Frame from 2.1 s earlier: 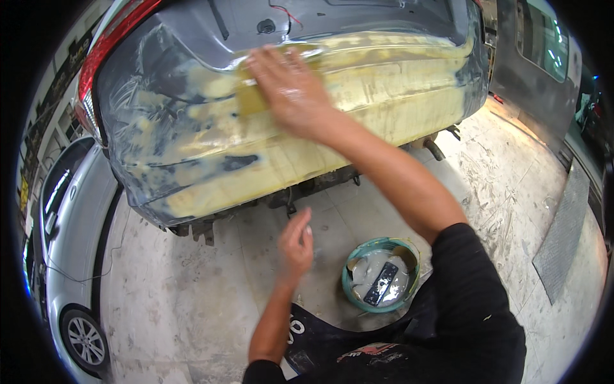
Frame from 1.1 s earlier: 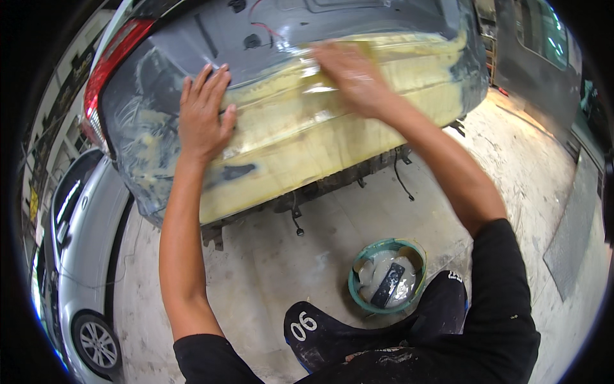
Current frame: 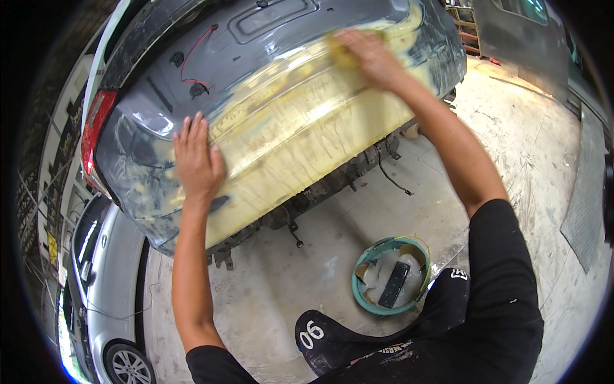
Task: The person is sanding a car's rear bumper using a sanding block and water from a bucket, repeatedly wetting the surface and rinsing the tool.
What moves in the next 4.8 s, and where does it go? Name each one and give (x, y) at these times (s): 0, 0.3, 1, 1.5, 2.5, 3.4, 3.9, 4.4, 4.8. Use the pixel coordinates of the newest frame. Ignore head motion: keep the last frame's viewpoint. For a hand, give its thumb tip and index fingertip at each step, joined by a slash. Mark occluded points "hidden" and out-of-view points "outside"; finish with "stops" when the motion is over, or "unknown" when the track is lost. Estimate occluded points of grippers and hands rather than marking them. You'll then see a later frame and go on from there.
yellow sandpaper sheet: (355, 50) (387, 152) (400, 193) (267, 95) (362, 47) (391, 37) (377, 43) (276, 91) (274, 95)
left hand: (210, 147)/(204, 118) (297, 93)/(283, 63) (247, 126)/(240, 98) (220, 143)/(212, 118) (214, 146)/(210, 119) (208, 151)/(205, 123) (211, 148)/(208, 120) (216, 146)/(211, 121) (218, 145)/(213, 121)
right hand: (353, 56)/(336, 35) (397, 151)/(386, 135) (406, 204)/(395, 194) (265, 105)/(245, 91) (363, 51)/(347, 37) (404, 41)/(382, 22) (384, 50)/(363, 32) (278, 97)/(256, 84) (279, 102)/(250, 88)

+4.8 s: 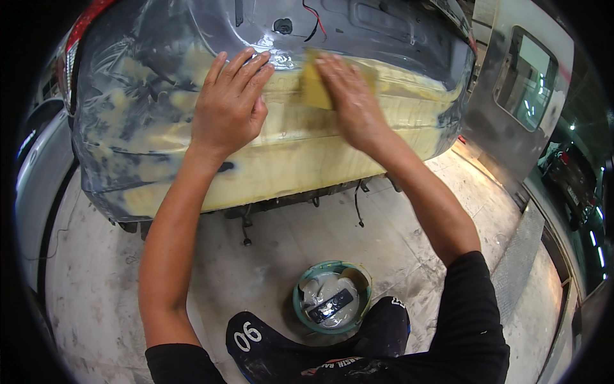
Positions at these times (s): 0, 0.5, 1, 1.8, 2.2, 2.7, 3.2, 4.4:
yellow sandpaper sheet: (337, 83) (296, 85) (267, 78) (328, 290) (326, 293) (351, 80) (449, 87) (347, 88)
left hand: (252, 95)/(270, 66) (239, 92)/(254, 54) (235, 87)/(237, 43) (357, 101)/(362, 64) (351, 108)/(366, 75) (238, 101)/(242, 60) unknown
right hand: (335, 92)/(319, 60) (295, 96)/(276, 60) (257, 94)/(239, 62) (323, 298)/(322, 285) (322, 289)/(321, 288) (331, 86)/(342, 53) (435, 88)/(445, 74) (338, 95)/(334, 67)

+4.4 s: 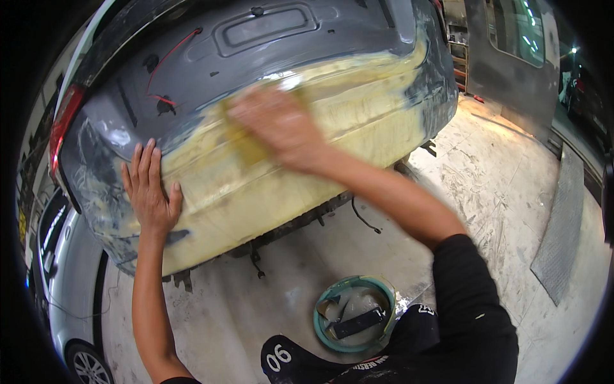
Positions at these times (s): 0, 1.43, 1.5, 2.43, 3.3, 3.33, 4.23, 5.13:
yellow sandpaper sheet: (264, 121) (346, 70) (300, 92) (166, 155) (130, 147) (130, 146) (157, 166) (125, 158)
left hand: (171, 180)/(154, 145) (172, 180)/(158, 147) (168, 180)/(151, 148) (126, 196)/(102, 177) (112, 211)/(97, 193) (112, 211)/(97, 193) (114, 213)/(99, 195) (109, 214)/(99, 197)
right hand: (262, 131)/(236, 110) (353, 95)/(336, 63) (308, 109)/(280, 78) (177, 170)/(147, 143) (130, 170)/(114, 134) (133, 174)/(117, 137) (158, 182)/(136, 148) (127, 173)/(107, 145)

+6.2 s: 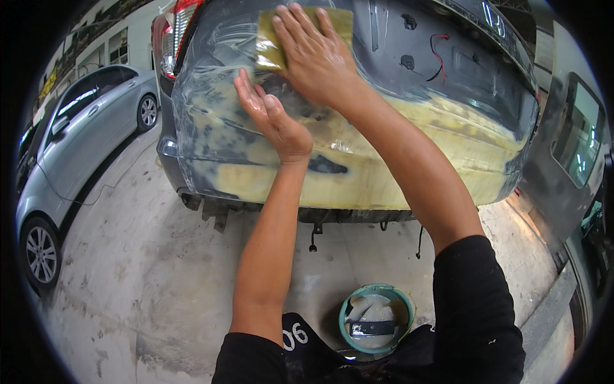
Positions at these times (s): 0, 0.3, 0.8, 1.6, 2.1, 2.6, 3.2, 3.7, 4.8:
yellow sandpaper sheet: (303, 40) (320, 84) (323, 37) (378, 101) (495, 134) (393, 263) (375, 318) (500, 152) (497, 162)
left hand: (265, 95)/(235, 75) (261, 97)/(235, 77) (264, 97)/(242, 72) (332, 94)/(332, 60) (333, 96)/(335, 60) (428, 144)/(442, 114) (405, 142)/(424, 114) (447, 103)/(463, 104) (451, 12)/(473, 7)
right hand: (284, 67)/(283, 23) (302, 96)/(290, 60) (296, 62)/(301, 21) (368, 114)/(376, 76) (486, 122)/(503, 118) (391, 272)/(394, 258) (368, 321)/(364, 326) (491, 153)/(503, 156) (491, 169)/(496, 148)

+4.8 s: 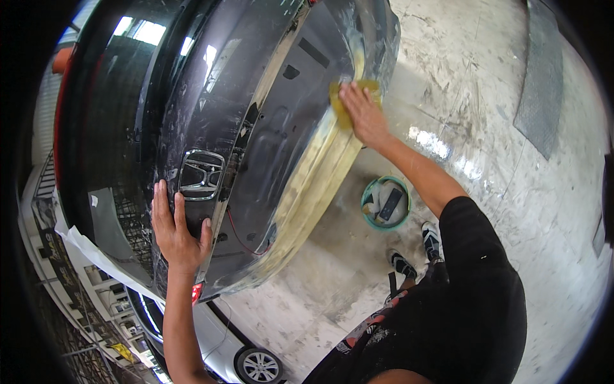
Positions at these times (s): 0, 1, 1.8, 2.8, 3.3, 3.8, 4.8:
yellow sandpaper sheet: (353, 102) (355, 109) (341, 120) (326, 151) (333, 156) (335, 150) (319, 172)
left hand: (201, 218)/(178, 189) (202, 218)/(177, 190) (201, 219)/(176, 190) (202, 215)/(178, 187) (202, 205)/(179, 179) (203, 206)/(178, 181) (203, 201)/(177, 175)
right hand: (354, 112)/(340, 92) (351, 124)/(338, 103) (340, 128)/(325, 109) (324, 172)/(313, 152) (327, 167)/(317, 147) (335, 156)/(321, 136) (314, 182)/(305, 164)

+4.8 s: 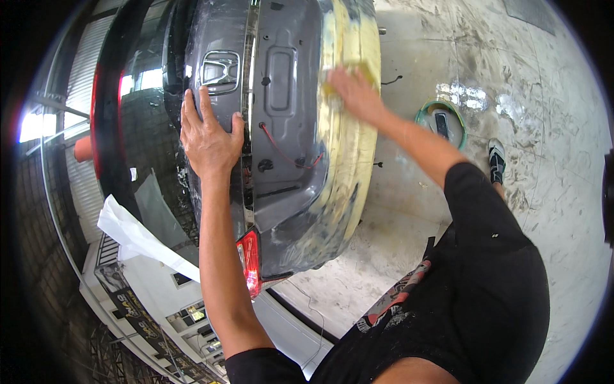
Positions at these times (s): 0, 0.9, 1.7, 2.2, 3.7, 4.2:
yellow sandpaper sheet: (348, 84) (332, 81) (316, 137) (343, 45) hidden hidden
left hand: (233, 110)/(203, 82) (234, 119)/(202, 88) (234, 120)/(203, 89) (234, 126)/(202, 97) (266, 98)/(241, 73) (264, 92)/(240, 67)
right hand: (350, 98)/(331, 78) (329, 94)/(320, 68) (314, 135)/(302, 112) (324, 49)/(336, 25) outside outside

